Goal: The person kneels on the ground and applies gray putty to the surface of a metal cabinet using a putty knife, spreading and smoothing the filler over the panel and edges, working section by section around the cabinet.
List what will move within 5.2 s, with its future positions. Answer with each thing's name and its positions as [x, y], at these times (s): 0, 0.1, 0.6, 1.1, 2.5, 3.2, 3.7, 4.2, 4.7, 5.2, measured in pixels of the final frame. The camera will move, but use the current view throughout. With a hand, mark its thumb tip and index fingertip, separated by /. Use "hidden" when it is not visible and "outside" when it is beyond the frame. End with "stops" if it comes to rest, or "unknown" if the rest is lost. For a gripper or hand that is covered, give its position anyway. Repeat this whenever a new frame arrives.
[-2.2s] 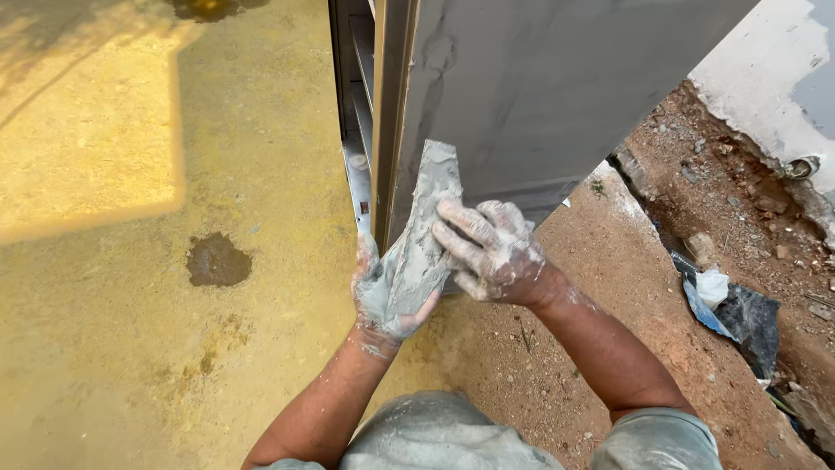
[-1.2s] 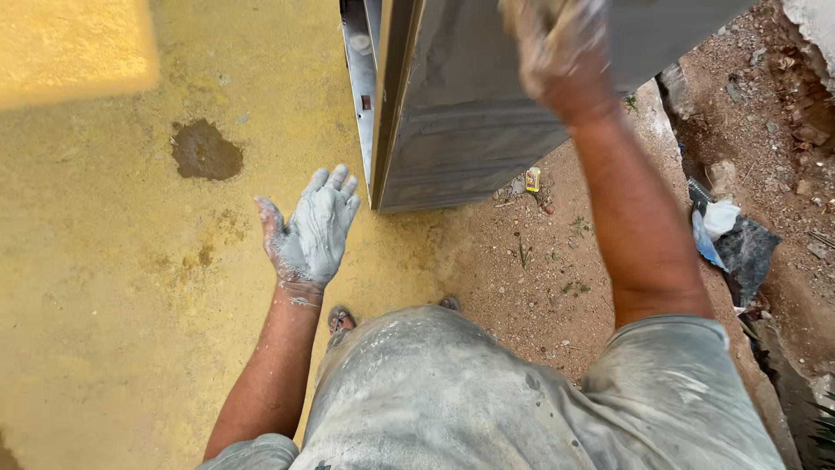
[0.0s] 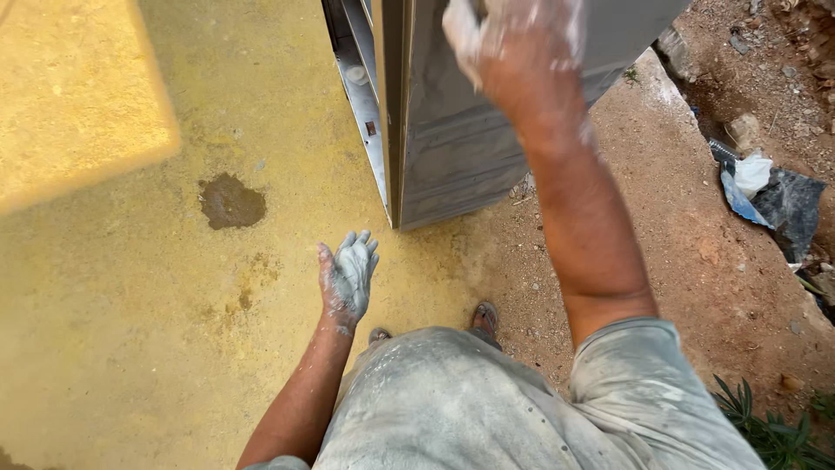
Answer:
wide putty knife: [459, 74] [454, 80] [406, 259] outside hidden [459, 112] [487, 113] [467, 5] outside [469, 86]
left hand: [315, 247]/[353, 232] [293, 260]/[333, 246] [345, 180]/[388, 157] [332, 204]/[372, 192] [354, 230]/[397, 228] [307, 241]/[352, 235] [324, 237]/[366, 225] [364, 237]/[402, 226] [385, 225]/[424, 220] [307, 241]/[349, 235]
right hand: [460, 57]/outside [442, 134]/[441, 90] [423, 281]/[401, 261] outside unknown

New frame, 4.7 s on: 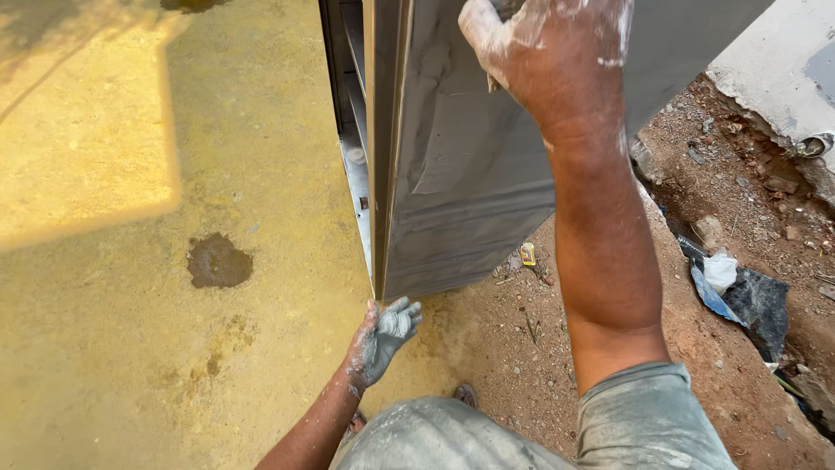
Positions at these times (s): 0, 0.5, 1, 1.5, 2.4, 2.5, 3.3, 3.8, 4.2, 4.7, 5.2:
wide putty knife: [505, 8] [448, 188] [438, 220] [455, 144] [258, 192] [288, 244] [589, 136] [631, 36] [553, 102] [535, 131] [567, 82]
left hand: [364, 304]/[404, 301] [286, 314]/[329, 310] [300, 296]/[345, 293] [310, 305]/[353, 305] [347, 271]/[382, 268] [337, 283]/[371, 274] [469, 280]/[497, 278] [403, 297]/[431, 290] [405, 293]/[435, 293] [402, 301]/[432, 293] [414, 312]/[441, 308]
right hand: [480, 60]/outside [436, 234]/[438, 198] [431, 255]/[432, 223] [444, 171]/[463, 132] [263, 222]/[268, 173] [302, 280]/[296, 229] [612, 173]/[591, 163] [622, 95]/[630, 53] [531, 166]/[552, 111] [568, 172]/[542, 152] [565, 147]/[581, 103]

